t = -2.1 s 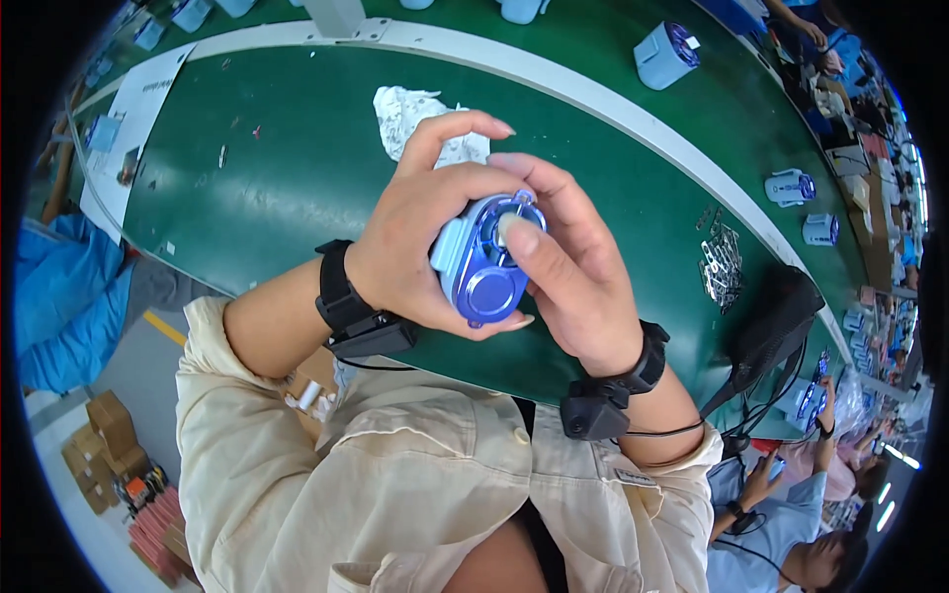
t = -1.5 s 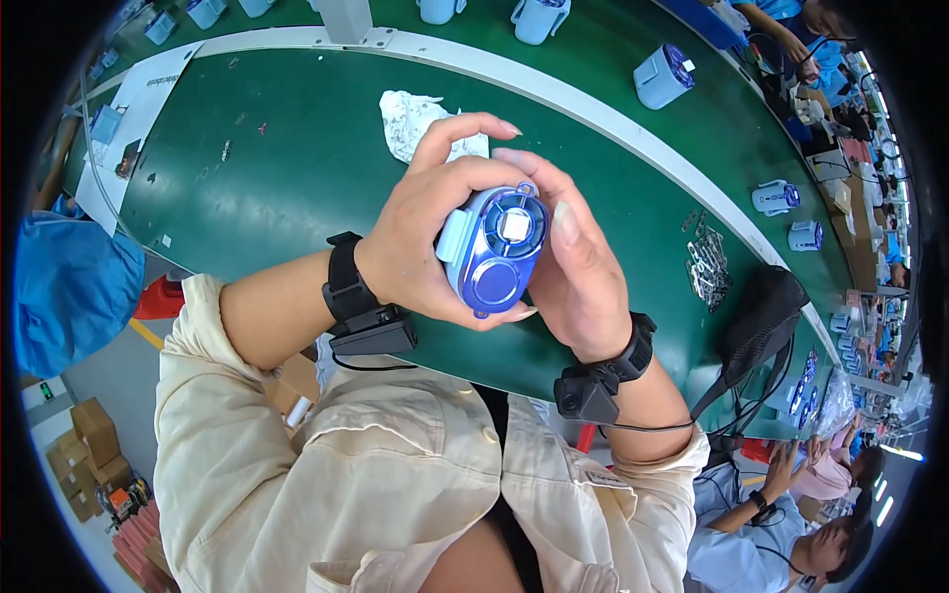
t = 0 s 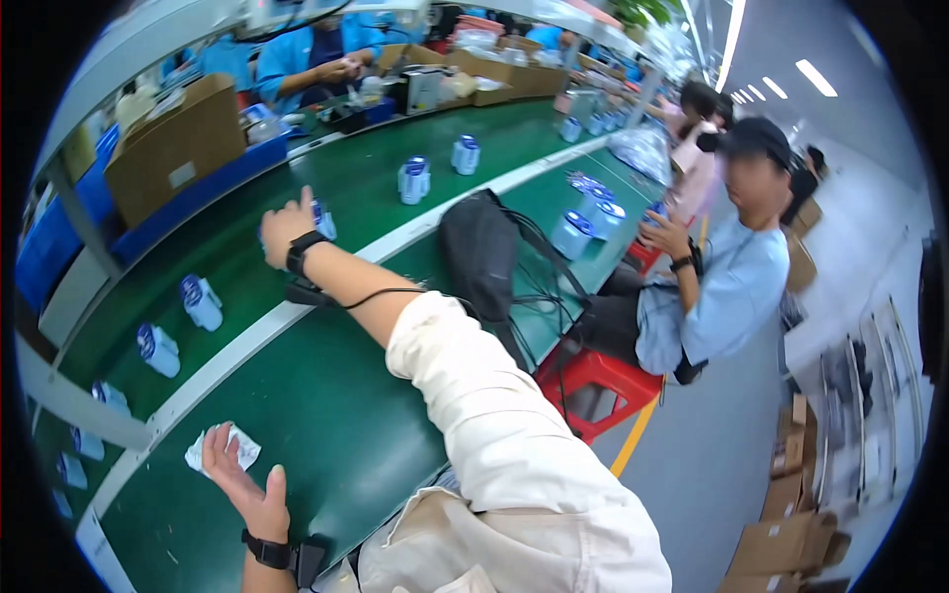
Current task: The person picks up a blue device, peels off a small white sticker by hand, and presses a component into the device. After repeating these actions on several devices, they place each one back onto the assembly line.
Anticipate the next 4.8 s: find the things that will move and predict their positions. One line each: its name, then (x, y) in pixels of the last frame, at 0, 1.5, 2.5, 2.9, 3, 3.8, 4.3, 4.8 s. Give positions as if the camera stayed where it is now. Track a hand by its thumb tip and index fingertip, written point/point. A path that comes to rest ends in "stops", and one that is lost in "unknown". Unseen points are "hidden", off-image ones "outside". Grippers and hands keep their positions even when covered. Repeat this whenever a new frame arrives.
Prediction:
light blue device with purple top: (276, 233) (244, 467) (244, 464) (247, 461) (248, 461) (236, 467) stops
left hand: (281, 467)/(214, 425) (307, 470)/(246, 425) (311, 473)/(253, 426) (311, 473)/(256, 426) (311, 478)/(257, 428) (311, 476)/(255, 430) stops
right hand: (274, 251)/(277, 224) (278, 449)/(260, 435) (294, 438)/(261, 424) (297, 432)/(259, 424) (293, 436)/(256, 425) (269, 448)/(243, 424) (264, 451)/(239, 430) (263, 453)/(238, 431)

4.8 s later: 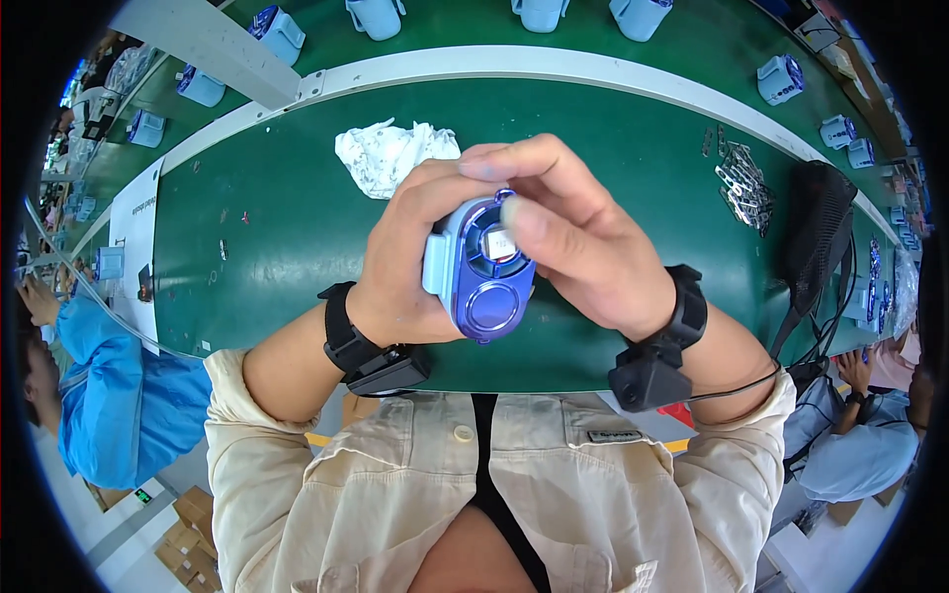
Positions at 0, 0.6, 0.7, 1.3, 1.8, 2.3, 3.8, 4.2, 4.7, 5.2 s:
light blue device with purple top: (480, 267) (485, 263) (485, 264) (485, 259) (623, 104) (729, 54) (810, 97) stops
light blue device with purple top: (641, 15) (641, 15) (641, 15) (641, 15) (641, 15) (641, 15) (473, 234) (470, 233) (472, 225) (464, 212)
left hand: (522, 287)/(501, 191) (519, 278)/(489, 180) (517, 276)/(491, 178) (518, 281)/(494, 172) (500, 285)/(423, 131) (506, 277)/(445, 140) (499, 256)/(450, 156) (489, 247)/(445, 158) (498, 252)/(454, 154) (488, 242)/(447, 151)
right hand: (499, 239)/(472, 169) (502, 239)/(453, 185) (496, 247)/(449, 197) (510, 230)/(460, 190) (679, 68)/(641, 41) (745, 15)/(751, 11) (508, 193)/(509, 178) (522, 208)/(508, 166) (538, 209)/(517, 159) (500, 242)/(493, 164)

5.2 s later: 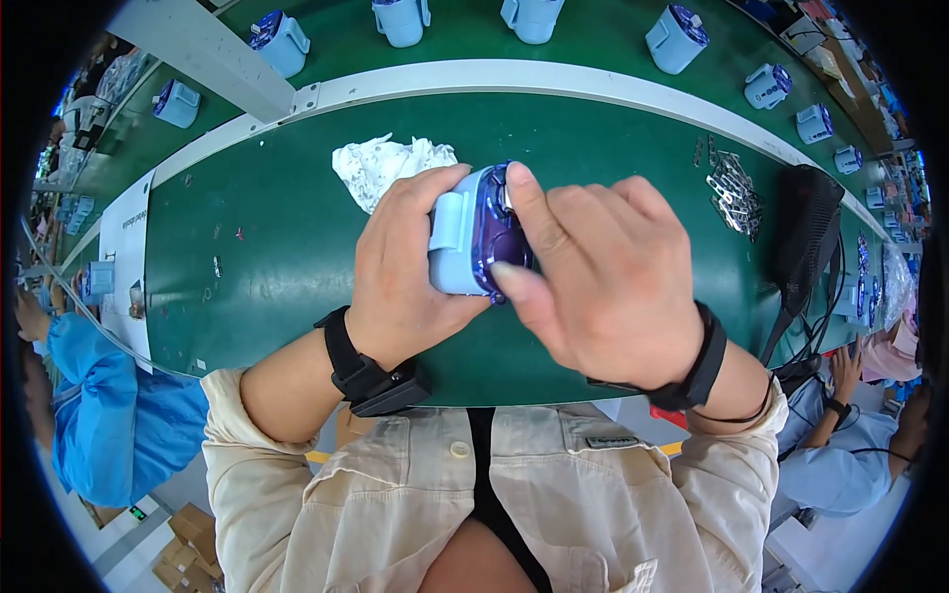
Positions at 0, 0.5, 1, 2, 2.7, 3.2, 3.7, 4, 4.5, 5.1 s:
light blue device with purple top: (480, 234) (485, 282) (490, 287) (492, 291) (464, 268) (732, 52) (710, 51) stops
light blue device with purple top: (676, 39) (676, 39) (676, 39) (676, 39) (676, 39) (676, 39) (676, 39) (792, 98) (467, 256) (481, 275)
left hand: (501, 263)/(465, 171) (515, 291)/(473, 193) (524, 295)/(484, 200) (528, 295)/(476, 193) (522, 270)/(455, 172) (523, 302)/(439, 154) (515, 289)/(439, 158) (545, 276)/(460, 137) (484, 346)/(470, 141) (505, 300)/(451, 164)
right hand: (521, 268)/(515, 188) (532, 253)/(478, 188) (526, 259)/(472, 180) (466, 371)/(485, 179) (476, 310)/(504, 224) (671, 59)/(718, 17) (727, 39)/(757, 22) (778, 88)/(814, 79) (481, 326)/(448, 170) (524, 269)/(527, 246)

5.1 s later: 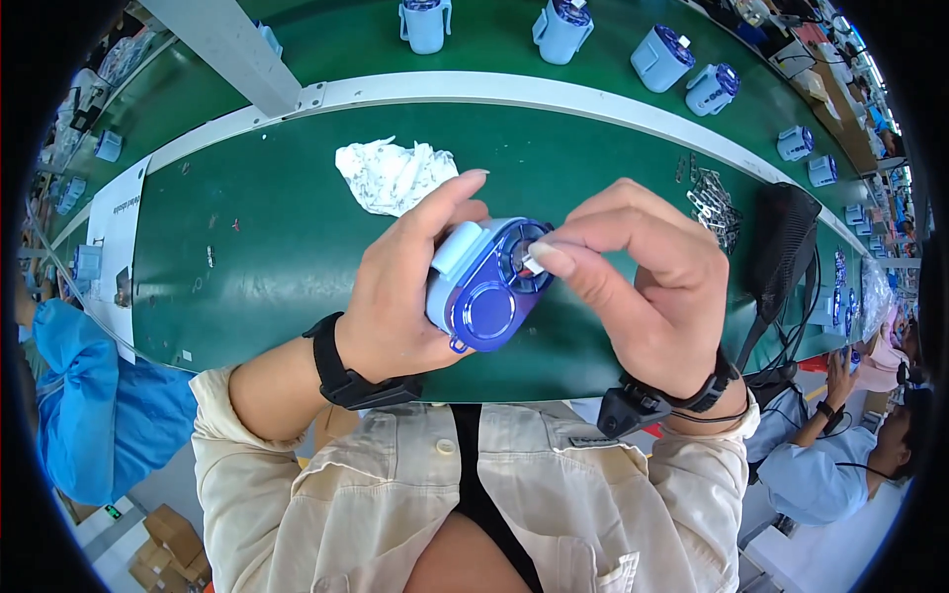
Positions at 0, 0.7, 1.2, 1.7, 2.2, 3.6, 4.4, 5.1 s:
light blue device with purple top: (486, 282) (476, 264) (478, 264) (473, 250) (487, 290) (446, 2) stops
light blue device with purple top: (661, 58) (661, 58) (661, 58) (661, 58) (661, 58) (661, 58) (507, 275) (480, 243)
left hand: (513, 306)/(480, 168) (486, 257)/(447, 166) (492, 258)/(451, 172) (492, 262)/(455, 176) (501, 301)/(474, 218) (448, 208)/(340, 131) (515, 340)/(500, 152) (497, 277)/(450, 143)
right hand: (545, 272)/(550, 250) (541, 248)/(539, 221) (543, 253)/(544, 215) (531, 257)/(524, 188) (501, 276)/(459, 204) outside (537, 311)/(507, 154) (514, 226)/(528, 215)

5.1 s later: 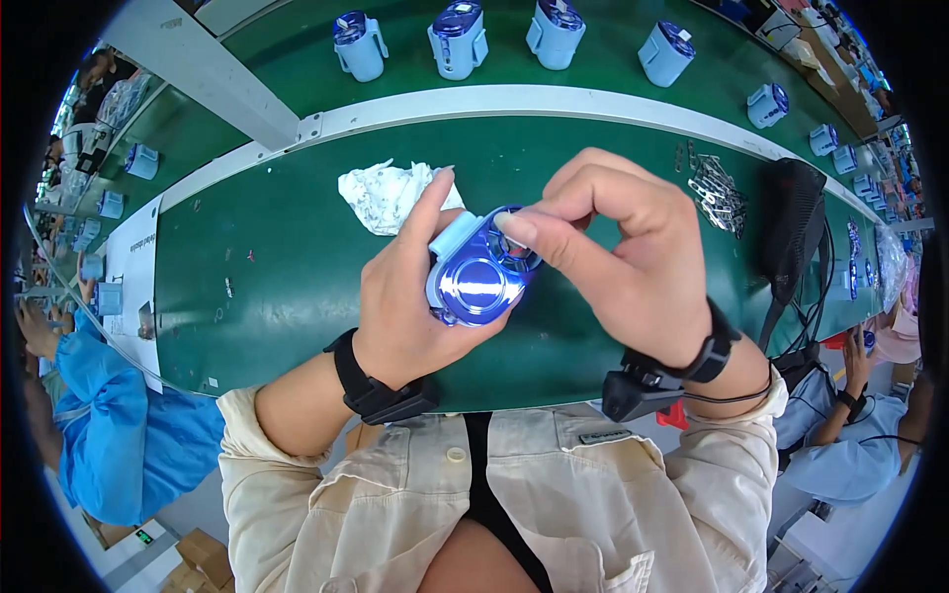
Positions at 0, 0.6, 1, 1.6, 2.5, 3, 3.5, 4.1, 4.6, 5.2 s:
light blue device with purple top: (482, 267) (477, 259) (471, 254) (477, 266) (462, 253) (481, 307) (475, 298) (480, 298) (472, 286) (459, 289)
left hand: (509, 293)/(447, 165) (499, 275)/(437, 167) (496, 259)/(438, 166) (496, 288)/(452, 184) (475, 252)/(419, 171) (515, 324)/(477, 221) (524, 314)/(468, 216) (520, 304)/(477, 223) (518, 294)/(471, 215) (511, 305)/(465, 213)
right hand: (518, 244)/(530, 231) (535, 235)/(532, 213) (529, 248)/(528, 213) (532, 235)/(529, 213) (489, 223)/(490, 202) (476, 278)/(418, 242) (503, 302)/(483, 262) (511, 296)/(496, 256) (523, 284)/(492, 236) (450, 267)/(414, 195)

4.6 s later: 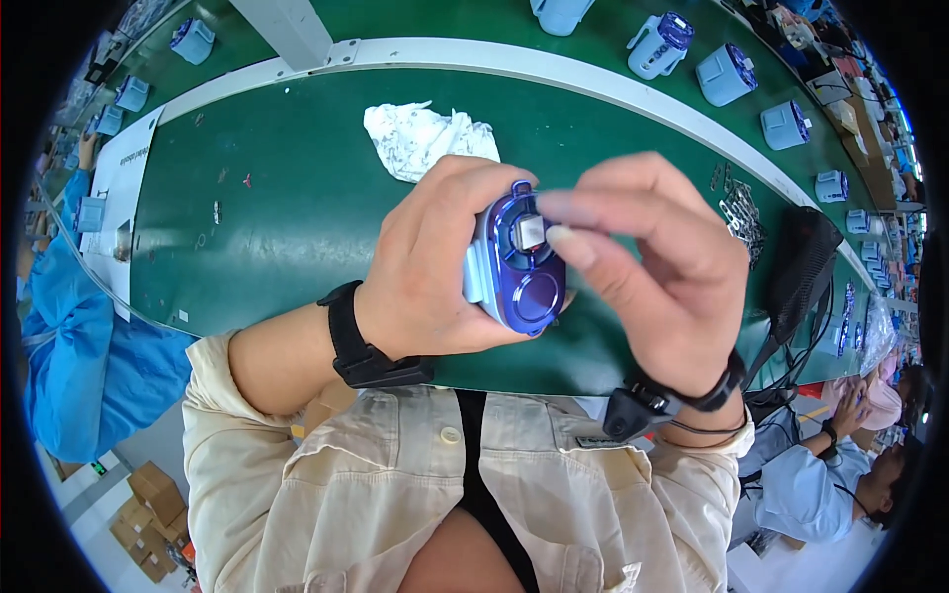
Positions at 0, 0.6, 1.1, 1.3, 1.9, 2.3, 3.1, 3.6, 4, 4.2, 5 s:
light blue device with purple top: (515, 259) (519, 263) (518, 274) (526, 290) (518, 257) outside outside stops
light blue device with purple top: (784, 125) (784, 125) (784, 125) (784, 125) (784, 125) (784, 125) (800, 141) (611, 180) (240, 112) (214, 130) (182, 152)
light blue device with purple top: (727, 74) (727, 74) (727, 74) (727, 74) (727, 74) (727, 74) (727, 74) (727, 74) (727, 74) (803, 120) (509, 235)
left hand: (547, 276)/(531, 182) (535, 285)/(523, 178) (538, 309)/(528, 191) (546, 309)/(543, 208) (547, 292)/(528, 170) (510, 232)/(379, 77) (471, 198)/(395, 86) (517, 282)/(462, 90) (286, 114)/(231, 85) (246, 124)/(209, 116) (534, 285)/(528, 134)
right hand: (568, 270)/(552, 210) (500, 234)/(464, 144) (499, 247)/(480, 146) (513, 261)/(471, 162) (514, 226)/(476, 140) outside (787, 133)/(822, 144) (584, 235)/(581, 99) (764, 79)/(815, 87) (762, 109)/(802, 117) (618, 303)/(662, 211)

